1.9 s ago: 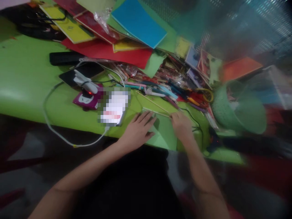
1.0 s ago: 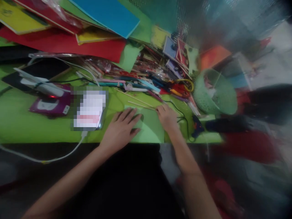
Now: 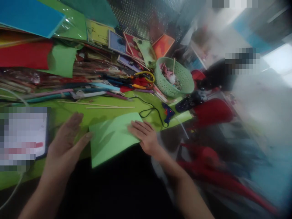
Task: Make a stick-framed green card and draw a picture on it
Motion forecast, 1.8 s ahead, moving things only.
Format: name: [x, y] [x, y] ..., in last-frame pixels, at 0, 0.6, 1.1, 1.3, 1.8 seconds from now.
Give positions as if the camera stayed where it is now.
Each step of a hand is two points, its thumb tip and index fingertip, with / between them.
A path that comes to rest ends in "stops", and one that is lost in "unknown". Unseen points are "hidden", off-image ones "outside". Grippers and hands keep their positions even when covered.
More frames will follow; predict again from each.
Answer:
light green paper card: [115, 137] [120, 127] stops
blue hot glue gun: [168, 113] [168, 113] [172, 113] [181, 110] [174, 110]
left hand: [90, 131]/[76, 112] [102, 144]/[109, 134] [101, 143]/[108, 134] stops
right hand: [139, 136]/[127, 128] [172, 116]/[174, 116] [173, 119]/[176, 116] [179, 122]/[179, 118] [167, 120]/[164, 115]

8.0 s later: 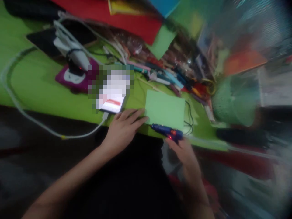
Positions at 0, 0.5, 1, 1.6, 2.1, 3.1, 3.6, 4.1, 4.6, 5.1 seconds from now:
blue hot glue gun: hidden [171, 131] [172, 133] [173, 132] [172, 133] [176, 133] [179, 133] [182, 134] [186, 135] [188, 135]

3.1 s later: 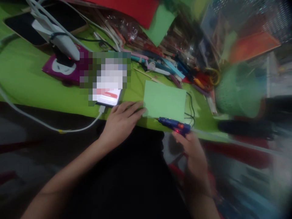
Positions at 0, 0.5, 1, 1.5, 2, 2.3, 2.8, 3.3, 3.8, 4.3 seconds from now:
blue hot glue gun: [177, 126] [179, 126] [182, 127] [186, 128] [189, 128] [191, 129] [194, 129] [199, 130] [195, 128] [194, 129]
right hand: [172, 132]/[173, 134] [174, 132]/[177, 138] [177, 133]/[182, 141] [180, 133]/[185, 141] [183, 133]/[188, 141] [186, 133]/[190, 140] [189, 133]/[191, 139] [193, 134]/[192, 138] [190, 134]/[188, 130] [189, 134]/[190, 135]

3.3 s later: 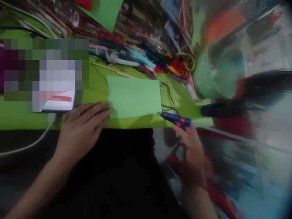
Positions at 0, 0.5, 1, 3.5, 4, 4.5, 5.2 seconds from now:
blue hot glue gun: [178, 120] [172, 120] [173, 120] [162, 122] [152, 122] [142, 122] [133, 123]
left hand: [103, 118]/[112, 110] [102, 119]/[111, 110] [103, 119]/[110, 111] [102, 119]/[112, 111] [103, 119]/[112, 111] [101, 120]/[111, 111] [99, 123]/[113, 110]
right hand: [172, 126]/[173, 130] [168, 127]/[167, 122] [169, 126]/[171, 126] [157, 128]/[160, 126] unknown

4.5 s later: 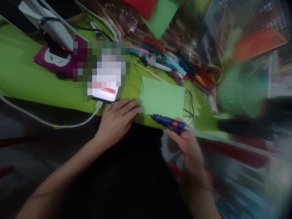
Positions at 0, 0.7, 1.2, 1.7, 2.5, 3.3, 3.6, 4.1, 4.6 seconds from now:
blue hot glue gun: [170, 123] [163, 122] [183, 123] hidden hidden [211, 116] stops
thin wooden stick: [158, 77] [158, 77] [158, 77] [158, 77] [158, 77] [165, 74] [180, 72] [166, 113] [163, 116]
left hand: [133, 115]/[142, 108] [130, 116]/[144, 107] [132, 114]/[143, 107] [131, 115]/[144, 106] [135, 114]/[141, 109] [141, 114]/[147, 105] [143, 112]/[148, 103] [136, 114]/[145, 105] [135, 115]/[144, 107]
right hand: [165, 129]/[170, 129] [158, 129]/[164, 130] [177, 129]/[179, 130] unknown

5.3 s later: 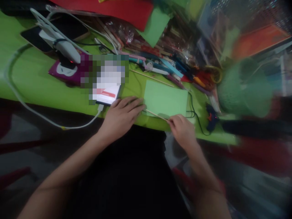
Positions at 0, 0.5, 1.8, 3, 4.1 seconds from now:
thin wooden stick: [163, 119] [163, 120] [173, 116] [163, 115] [166, 113]
left hand: [137, 113]/[147, 106] [138, 113]/[146, 107] [137, 113]/[148, 104] [138, 111]/[138, 108] [139, 107]/[137, 110]
right hand: [169, 121]/[169, 123] [172, 121]/[172, 122] [193, 119]/[191, 118] [189, 116]/[187, 116] [180, 118]/[181, 120]

